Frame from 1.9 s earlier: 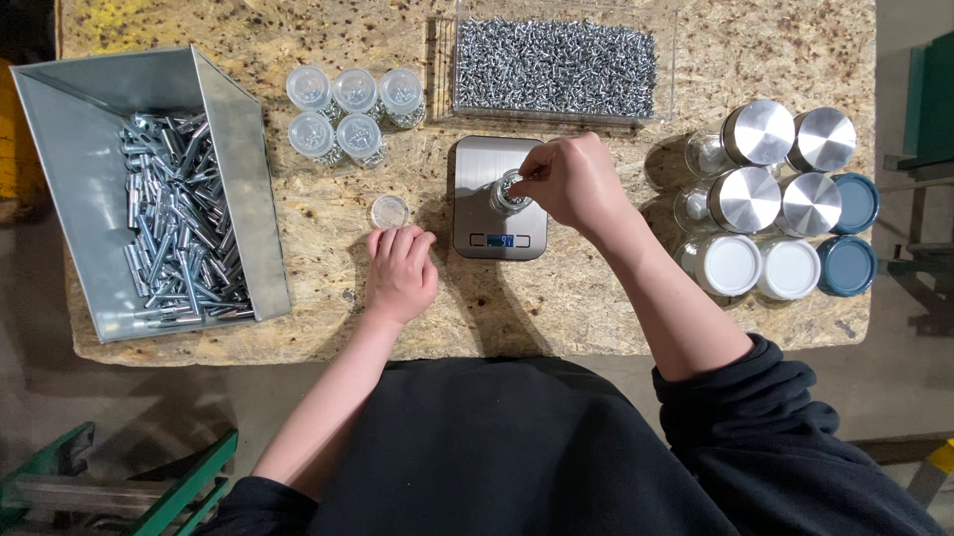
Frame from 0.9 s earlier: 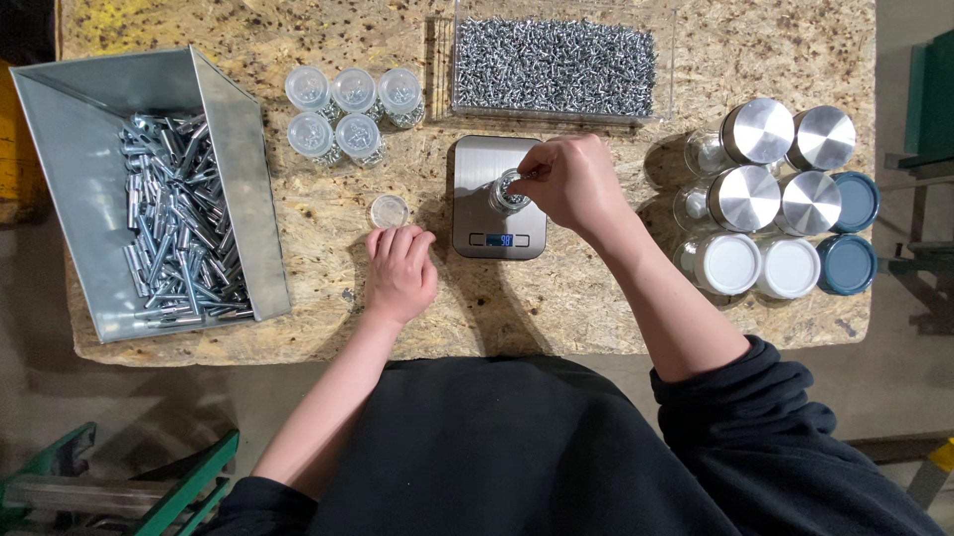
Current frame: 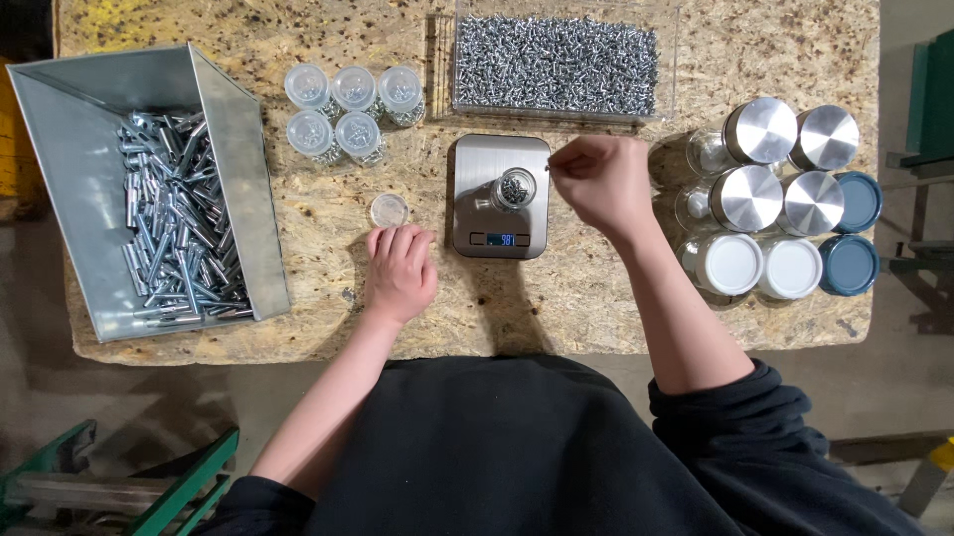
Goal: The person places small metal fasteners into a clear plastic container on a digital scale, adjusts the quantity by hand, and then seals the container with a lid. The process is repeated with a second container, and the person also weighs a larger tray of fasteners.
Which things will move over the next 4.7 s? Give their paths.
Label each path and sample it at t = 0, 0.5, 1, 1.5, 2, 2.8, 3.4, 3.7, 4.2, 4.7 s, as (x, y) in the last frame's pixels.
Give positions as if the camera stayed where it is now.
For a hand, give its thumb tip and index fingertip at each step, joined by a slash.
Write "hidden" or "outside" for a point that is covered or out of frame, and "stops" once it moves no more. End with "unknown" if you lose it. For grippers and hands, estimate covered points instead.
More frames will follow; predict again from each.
pinch of small screws: (549, 167) (560, 180) (545, 182) (520, 181) hidden hidden hidden hidden hidden hidden
right hand: (551, 181)/(548, 165) (564, 183)/(563, 169) (553, 191)/(550, 175) (528, 195)/(521, 181) (550, 177)/(537, 164) (566, 65)/(560, 47) (547, 181)/(532, 140) (512, 219)/(511, 160) (515, 204)/(516, 164) (510, 209)/(506, 162)

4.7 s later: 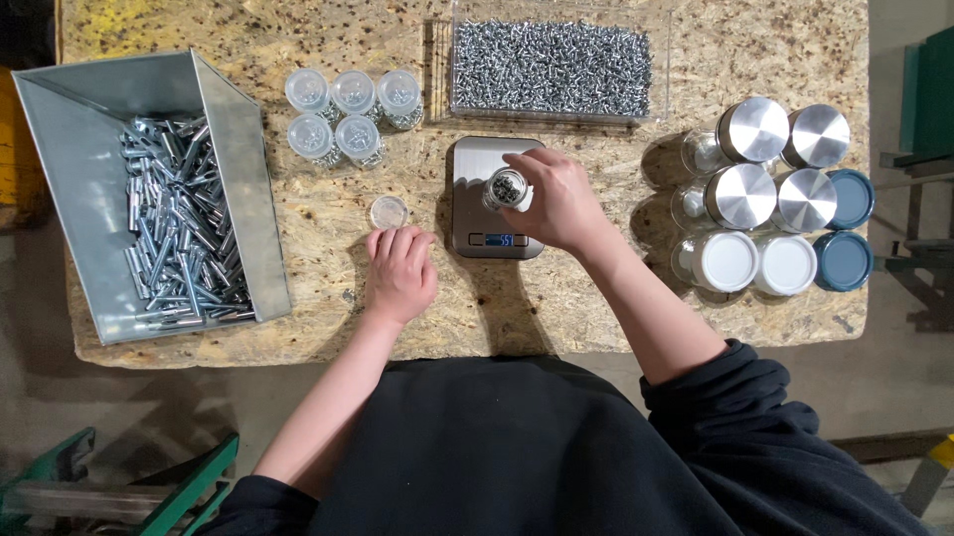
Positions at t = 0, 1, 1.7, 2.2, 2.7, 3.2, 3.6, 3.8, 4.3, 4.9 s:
small clear jar: (505, 191) (505, 190) (506, 189) (578, 200) (523, 259) (505, 284) (486, 288) (470, 292) (438, 287) (400, 154)
small translucent lid: (388, 213) (388, 213) (394, 214) (376, 216) (536, 257) (509, 281) (486, 282) (470, 286) (436, 283) (399, 150)
left hand: (423, 259)/(432, 241) (422, 258)/(432, 241) (412, 229)/(393, 194) (396, 227)/(372, 197) (535, 280)/(522, 251) (514, 297)/(509, 270) (478, 271)/(486, 258) (456, 263)/(473, 280) (432, 250)/(448, 267) (348, 281)/(367, 271)
right hand: (508, 209)/(504, 163) (525, 217)/(524, 167) (502, 218)/(507, 168) (553, 219)/(587, 166) (505, 290)/(517, 227) (519, 280)/(501, 242) (494, 282)/(478, 250) (477, 287)/(467, 255) (442, 298)/(435, 254) (392, 177)/(415, 156)

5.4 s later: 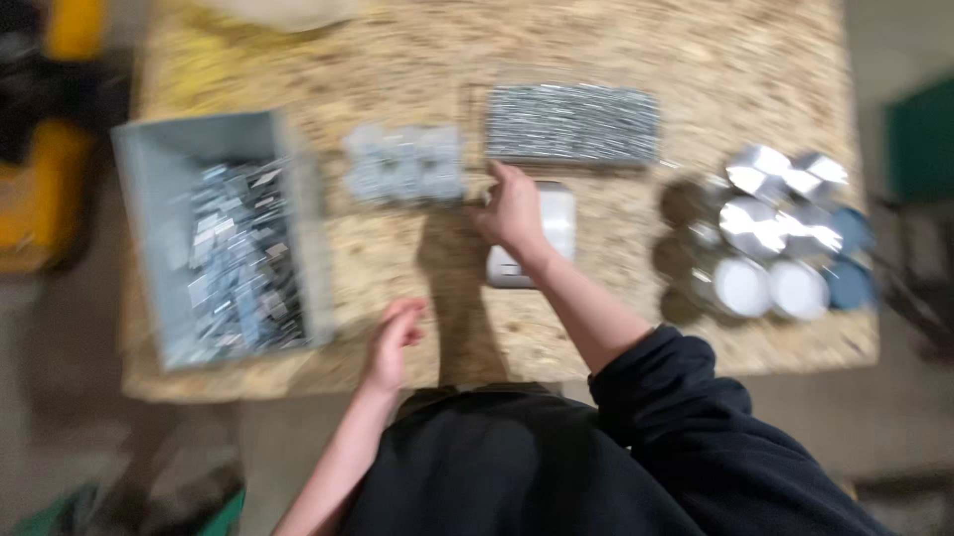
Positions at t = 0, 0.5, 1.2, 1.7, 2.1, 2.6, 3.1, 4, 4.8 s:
wide clear glass jar: (713, 286) (713, 286) (726, 291) (652, 294) (604, 279) (538, 289) (528, 276) (540, 224) (532, 210)
white jar lid: (741, 286) (741, 286) (752, 289) (677, 288) (615, 249) (530, 255) (528, 251) (421, 246) (416, 249)
left hand: (414, 310)/(422, 303) (493, 287)/(502, 285) (566, 288)/(574, 288) (556, 278)/(559, 272) (503, 258)/(510, 250) (534, 269)/(550, 227) (540, 268)/(538, 229) (443, 267)/(398, 249) (434, 276)/(403, 240)
right hand: (469, 212)/(484, 165) (699, 295)/(733, 270) (694, 307)/(767, 275) (631, 313)/(684, 271) (621, 274)/(593, 251) (534, 290)/(515, 282) (507, 321)/(511, 283) (522, 261)/(557, 205) (509, 244)/(539, 187)

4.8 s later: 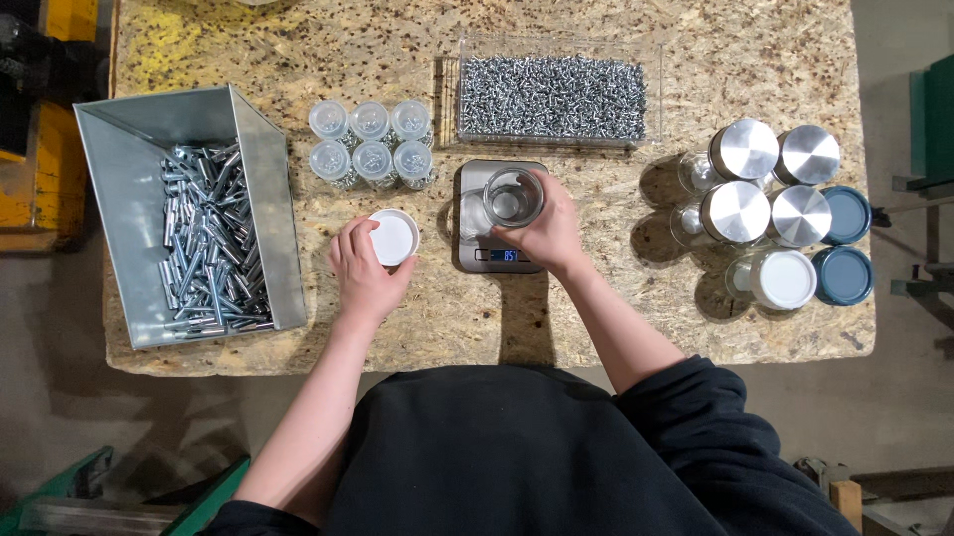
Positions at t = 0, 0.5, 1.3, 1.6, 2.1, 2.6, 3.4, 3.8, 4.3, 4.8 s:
left hand: (410, 265)/(376, 228) (419, 257)/(412, 238) (439, 277)/(448, 268) (462, 282)/(479, 263) (455, 273)/(465, 258) (443, 279)/(440, 278) stops
right hand: (487, 233)/(519, 173) (585, 268)/(603, 251) (579, 273)/(589, 273) (576, 272)/(587, 272) (578, 274)/(587, 274) (580, 274)/(589, 273) (598, 121)/(590, 78) (585, 114)/(604, 97) (619, 108)/(595, 105) (599, 118)/(588, 108)

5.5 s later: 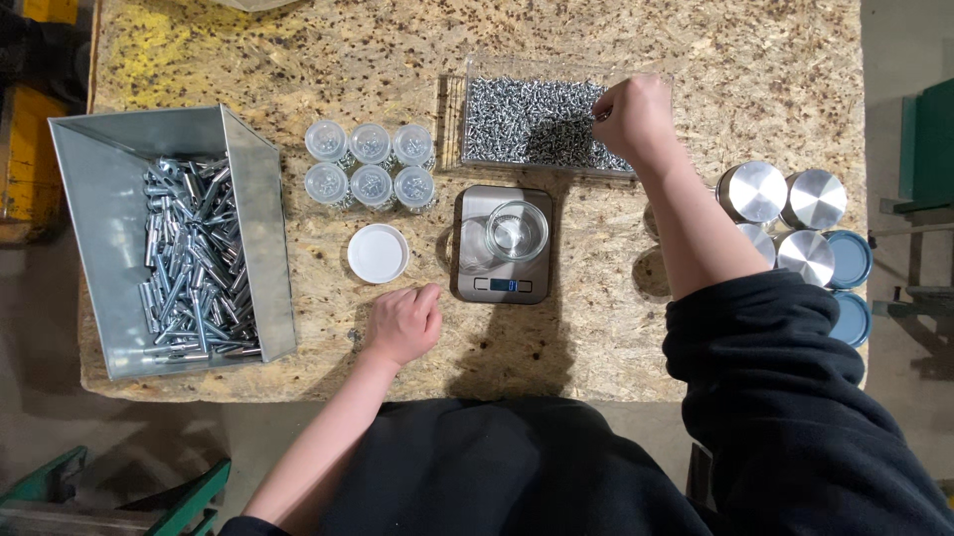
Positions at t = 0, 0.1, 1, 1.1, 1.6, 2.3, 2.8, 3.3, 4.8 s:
wide clear glass jar: (516, 231) (516, 231) (516, 231) (516, 231) (512, 234) (533, 277) (561, 307) (614, 326) (682, 320)
white jar lid: (377, 253) (377, 253) (377, 253) (377, 253) (392, 257) (502, 263) (559, 298) (611, 313) hidden
left hand: (431, 304)/(437, 301) (430, 304)/(436, 303) (424, 293)/(429, 283) (410, 279)/(402, 260) (421, 285)/(380, 226) (520, 306)/(497, 231) (543, 336)/(596, 276) (598, 352)/(645, 292) (474, 124)/(465, 114)
right hand: (611, 115)/(592, 116) (613, 124)/(590, 121) (551, 258)/(550, 204) (532, 280)/(547, 213) (497, 272)/(533, 216) (505, 294)/(531, 246) (532, 331)/(562, 270) (584, 341)/(636, 296) (661, 144)/(670, 148)

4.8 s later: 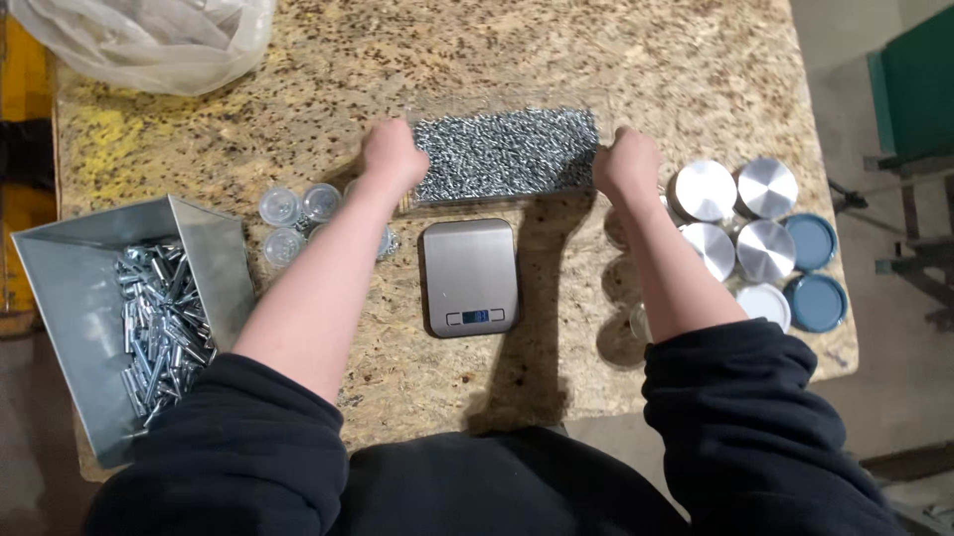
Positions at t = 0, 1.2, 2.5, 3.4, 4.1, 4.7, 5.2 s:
clear tray of small screws: (502, 153) (483, 255) (439, 276) stops
left hand: (415, 164)/(406, 154) (414, 327)/(406, 329) (352, 331)/(345, 329) (383, 351)/(382, 355) (382, 348)/(379, 363) (375, 348)/(375, 360) (371, 349)/(371, 360)
right hand: (604, 151)/(614, 153) (571, 189)/(567, 183) (531, 217)/(530, 213) (491, 380)/(473, 352) stops

